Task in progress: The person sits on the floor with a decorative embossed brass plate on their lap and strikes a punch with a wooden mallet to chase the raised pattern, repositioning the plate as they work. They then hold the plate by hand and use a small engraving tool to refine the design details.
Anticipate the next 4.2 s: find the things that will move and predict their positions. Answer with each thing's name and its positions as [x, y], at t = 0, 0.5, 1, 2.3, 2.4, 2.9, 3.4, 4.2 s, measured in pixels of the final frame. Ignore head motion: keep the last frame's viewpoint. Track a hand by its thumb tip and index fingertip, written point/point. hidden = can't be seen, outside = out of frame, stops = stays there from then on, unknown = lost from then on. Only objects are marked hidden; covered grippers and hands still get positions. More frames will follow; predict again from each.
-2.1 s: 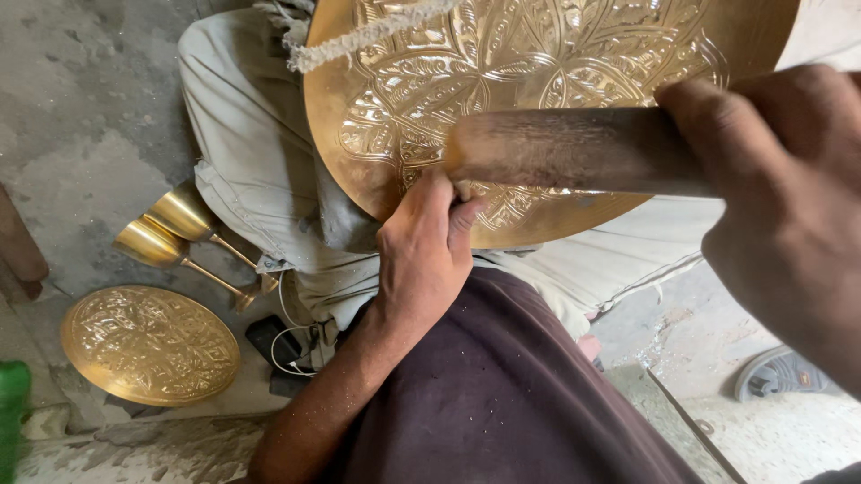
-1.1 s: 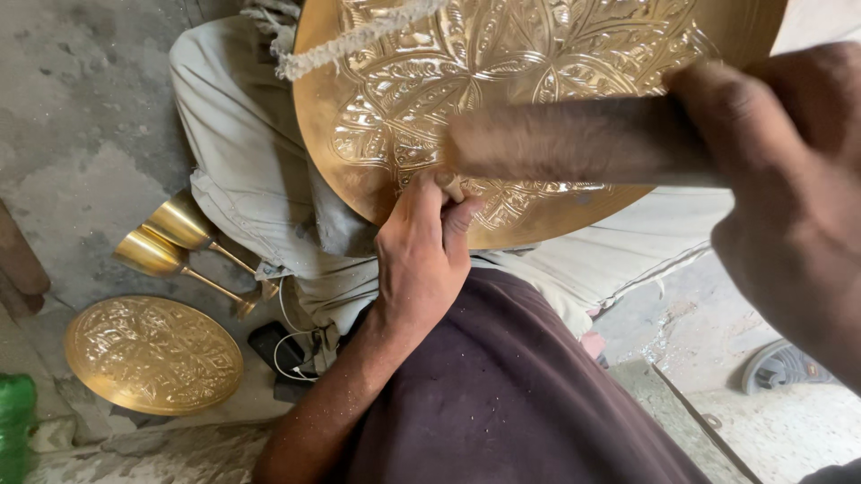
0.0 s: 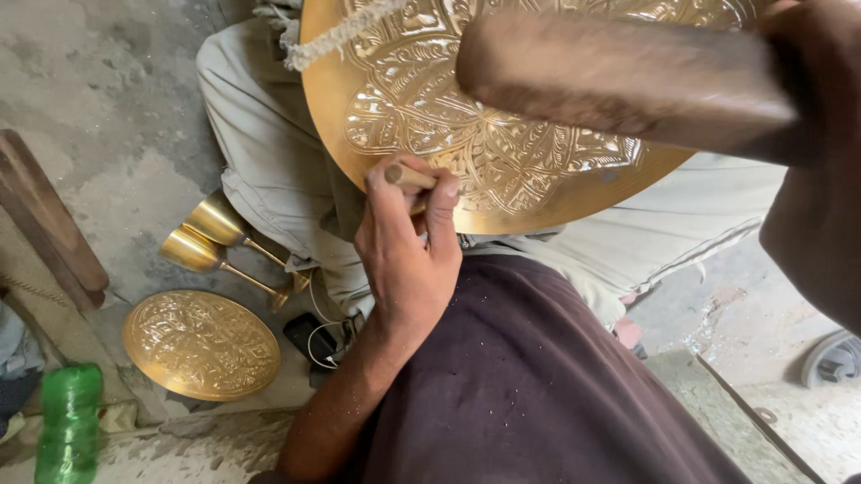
flat wooden mallet bat: [713, 87] [626, 90] [614, 100] [665, 264] [700, 261] [743, 171] [728, 125] [638, 143]
small engraving chisel: [420, 180] [436, 186] [446, 181] [564, 202] [564, 197] [525, 170] [456, 170] [445, 193]
left hand: [453, 181]/[428, 173] [470, 184]/[442, 180] [481, 183]/[453, 177] [534, 196]/[551, 192] [533, 194]/[560, 186] [520, 191]/[522, 164] [477, 179]/[454, 165] [479, 183]/[453, 182]
right hand: [760, 116]/[742, 56] [706, 104]/outside [696, 106]/[639, 47] [677, 297]/[710, 248] [659, 299]/[711, 255] [760, 227]/[764, 158] [785, 156]/[776, 70] [707, 151]/[713, 59]

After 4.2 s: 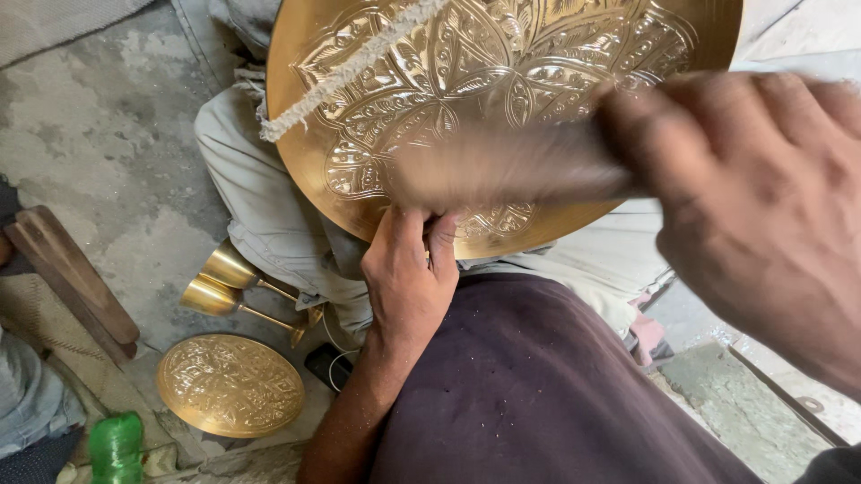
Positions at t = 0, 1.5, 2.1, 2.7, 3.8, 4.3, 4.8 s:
flat wooden mallet bat: [599, 159] [641, 169] [652, 131] [657, 131] [619, 148] [665, 147] [682, 194]
small engraving chisel: [430, 222] [453, 202] [453, 193] [443, 198] [401, 209] [433, 197] [479, 184]
left hand: [461, 209]/[437, 210] [471, 209]/[449, 193] [471, 208]/[449, 198] [468, 207]/[444, 207] [431, 212]/[404, 208] [453, 204]/[429, 188] [466, 198]/[477, 179]
right hand: [666, 159]/[651, 78] [710, 163]/[697, 103] [701, 170]/[662, 97] [688, 166]/[670, 91] [682, 134]/[640, 68] [673, 132]/[632, 67] [706, 205]/[701, 139]

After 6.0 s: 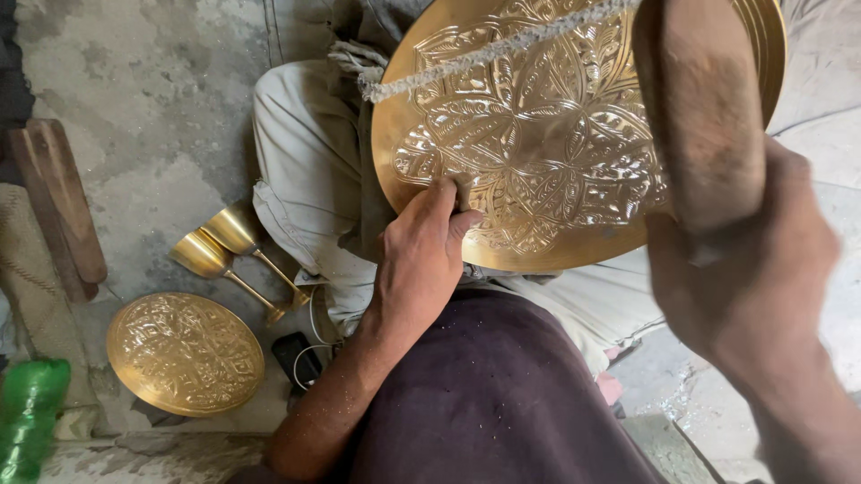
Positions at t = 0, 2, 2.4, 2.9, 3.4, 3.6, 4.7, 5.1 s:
large engraved brass plate: [572, 108] [543, 143] [537, 170] [541, 144] stops
flat wooden mallet bat: [710, 161] [645, 480] [645, 480] [645, 480] [669, 395] [719, 393] [681, 333] [687, 345]
small engraving chisel: [460, 196] outside outside [301, 9] [550, 231] [557, 230] [559, 243] [554, 246]
left hand: [481, 212]/[458, 194] outside outside/[636, 2] [400, 70]/[398, 40] [547, 254]/[544, 223] [541, 247]/[546, 223] [539, 249]/[554, 237] [531, 249]/[543, 242]
right hand: [671, 207]/[727, 143] [760, 152]/[723, 138] [853, 156]/[764, 135] [585, 281]/[620, 251] [593, 368]/[625, 322] [666, 396]/[687, 342] [622, 340]/[656, 311] [614, 344]/[658, 325]

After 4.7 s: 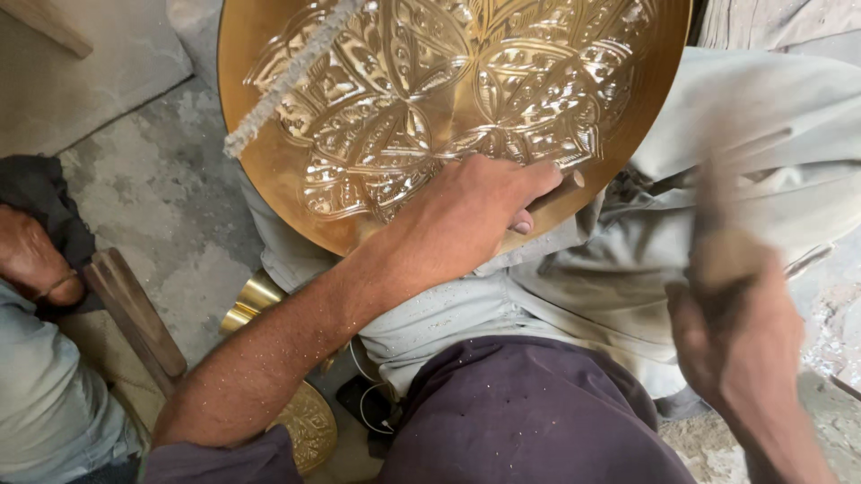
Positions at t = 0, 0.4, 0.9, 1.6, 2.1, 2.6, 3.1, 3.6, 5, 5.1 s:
large engraved brass plate: [453, 67] [453, 67] [453, 67] [453, 67] [453, 67] [453, 67] [453, 67] [467, 84] [460, 89] [460, 89]
flat wooden mallet bat: [727, 249] [746, 263] [708, 270] [686, 290] [710, 276] [698, 309] [675, 268] [536, 160] outside outside
small engraving chisel: [553, 192] [547, 198] [541, 207] [544, 221] [541, 226] [539, 230] [531, 238] [431, 168] [623, 168] [620, 161]
left hand: [532, 208]/[545, 188] [522, 211]/[533, 198] [522, 210]/[529, 203] [528, 216]/[543, 206] [528, 224]/[537, 218] [524, 231]/[525, 230] [516, 230]/[536, 222] [472, 181]/[460, 168] [620, 192]/[640, 147] [619, 189]/[638, 145]
right hand: [689, 286]/[722, 237] [681, 294]/[732, 253] [677, 310]/[732, 267] [665, 329]/[704, 284] [653, 332]/[706, 295] [648, 331]/[702, 301] [657, 331]/[706, 301] [629, 113]/[677, 53] [804, 203]/[841, 176] [797, 199]/[833, 171]

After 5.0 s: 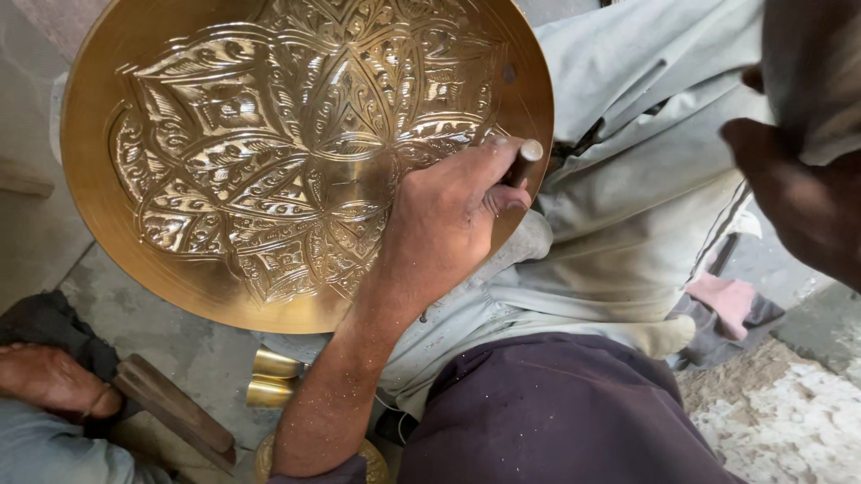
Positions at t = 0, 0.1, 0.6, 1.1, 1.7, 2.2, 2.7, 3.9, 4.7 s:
flat wooden mallet bat: [818, 74] [736, 90] [802, 72] hidden hidden hidden hidden hidden hidden
small engraving chisel: [519, 167] [515, 161] [408, 220] [140, 237] [90, 305] outside outside outside [60, 219]
white braided rope: hidden hidden hidden hidden hidden hidden hidden [202, 43] [314, 126]
left hand: [528, 189]/[525, 145] [526, 186]/[523, 143] [428, 218]/[414, 199] [178, 230]/[135, 192] [129, 291]/[94, 247] outside outside [122, 187]/outside [185, 200]/[87, 212]
right hand: [741, 128]/[772, 89] [734, 125]/[763, 86] [727, 154]/[736, 150] [695, 241]/[707, 227] [259, 199]/[206, 104] outside outside unknown

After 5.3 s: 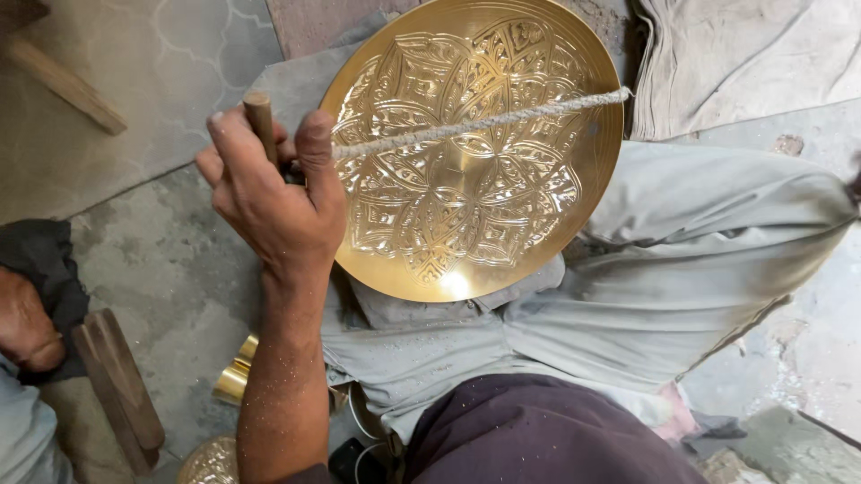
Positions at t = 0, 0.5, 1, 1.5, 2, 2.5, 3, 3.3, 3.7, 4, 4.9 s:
flat wooden mallet bat: hidden hidden [795, 244] [816, 156] [757, 191] [735, 195] [787, 193] [757, 193] [791, 206] [797, 212] [774, 259]
small engraving chisel: [262, 132] [277, 207] [578, 180] [589, 189] [590, 197] [587, 199] [586, 201] [587, 206] [586, 209] [583, 211] [584, 219]
left hand: [320, 133]/[276, 132] [313, 199]/[294, 193] [589, 217]/[580, 164] [582, 213]/[590, 178] [583, 216]/[589, 200] [576, 219]/[576, 199] [570, 228]/[572, 205] [570, 233]/[573, 209] [570, 229]/[569, 212] [568, 229]/[573, 210] [562, 237]/[578, 216]

